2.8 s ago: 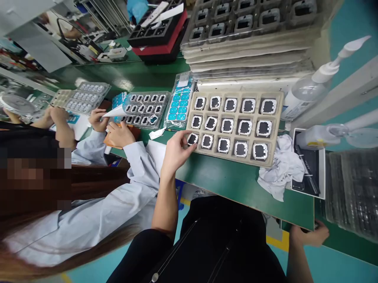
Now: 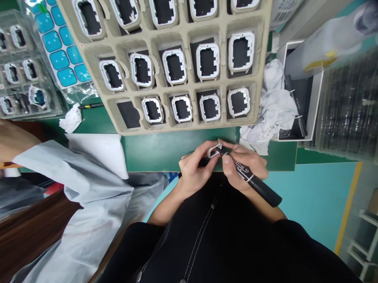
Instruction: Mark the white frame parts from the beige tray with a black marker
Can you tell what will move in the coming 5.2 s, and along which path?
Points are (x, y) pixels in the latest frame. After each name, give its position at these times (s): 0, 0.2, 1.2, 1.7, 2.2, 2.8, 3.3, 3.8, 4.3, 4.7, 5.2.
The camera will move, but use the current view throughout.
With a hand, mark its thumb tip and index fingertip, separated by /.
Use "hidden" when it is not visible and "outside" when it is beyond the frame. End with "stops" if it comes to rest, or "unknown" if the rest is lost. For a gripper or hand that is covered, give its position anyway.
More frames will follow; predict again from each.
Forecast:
left hand: (219, 154)/(217, 144) (220, 155)/(219, 145) (218, 155)/(216, 147) (218, 154)/(214, 143) (220, 156)/(214, 144) (218, 156)/(215, 144) (225, 159)/(215, 142) (225, 158)/(217, 142) (222, 155)/(218, 145) stops
right hand: (223, 156)/(226, 161) (224, 156)/(227, 160) (222, 158)/(224, 169) unknown

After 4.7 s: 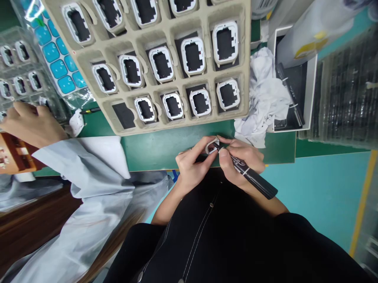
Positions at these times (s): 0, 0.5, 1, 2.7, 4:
left hand: (218, 150)/(214, 140) (216, 151)/(213, 140) (217, 150)/(213, 140) (218, 149)/(216, 140) (228, 157)/(214, 139)
right hand: (219, 148)/(224, 157) (216, 148)/(219, 159) (219, 150)/(220, 159) (216, 146)/(219, 155) (226, 155)/(226, 162)

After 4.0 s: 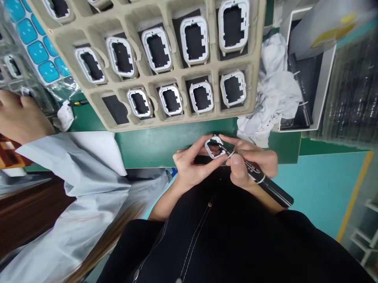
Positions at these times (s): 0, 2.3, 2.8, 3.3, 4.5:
white plastic frame part: (215, 147) hidden (113, 110) stops
white plastic frame part: (139, 103) (154, 90) (161, 119) (212, 139) (209, 146)
black marker pen: (260, 178) hidden (265, 154) hidden (245, 169)
left hand: (229, 157)/(215, 137) (158, 97)/(142, 86) (172, 121)/(158, 111) (222, 151)/(213, 128) (217, 152)/(211, 137)

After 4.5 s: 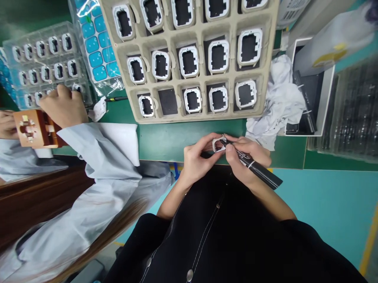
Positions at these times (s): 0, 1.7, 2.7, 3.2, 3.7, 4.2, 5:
black marker pen: (252, 164) (249, 171) (252, 170) (251, 171) (254, 171) (254, 170) (253, 173)
right hand: (225, 145)/(227, 150) (225, 147)/(224, 153) (226, 147)/(227, 153) (226, 147)/(226, 154) (228, 149)/(231, 159) (227, 147)/(229, 154) (228, 149)/(228, 158)

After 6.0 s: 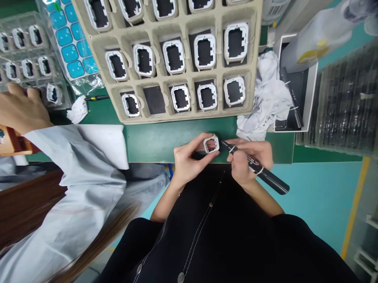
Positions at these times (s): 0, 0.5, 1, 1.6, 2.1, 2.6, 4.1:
white plastic frame part: (211, 144) (211, 142) (211, 142) (211, 142) (212, 142) (210, 142) (202, 149)
black marker pen: (256, 167) (243, 168) (243, 166) (244, 167) (245, 166) (248, 163) (262, 163)
left hand: (220, 152)/(213, 136) (217, 149)/(213, 135) (215, 147)/(214, 136) (215, 147)/(215, 138) (215, 147)/(215, 137) (218, 147)/(213, 136) (221, 164)/(203, 133)
right hand: (231, 151)/(236, 149) (216, 149)/(219, 153) (217, 147)/(220, 150) (216, 147)/(218, 152) (218, 144)/(220, 153) (220, 145)/(223, 149) (238, 141)/(243, 144)

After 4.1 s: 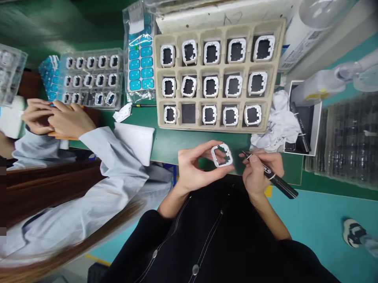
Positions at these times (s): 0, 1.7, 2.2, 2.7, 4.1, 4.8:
white plastic frame part: (221, 156) (188, 113) stops
white plastic frame part: (209, 115) (217, 113) (217, 148) (226, 148) (225, 151) (225, 152)
black marker pen: (272, 176) hidden hidden hidden (251, 170) (250, 173)
left hand: (237, 170)/(225, 143) (218, 114)/(220, 104) (229, 168)/(224, 135) (233, 160)/(228, 143) (227, 157)/(226, 146) (227, 156)/(226, 147)

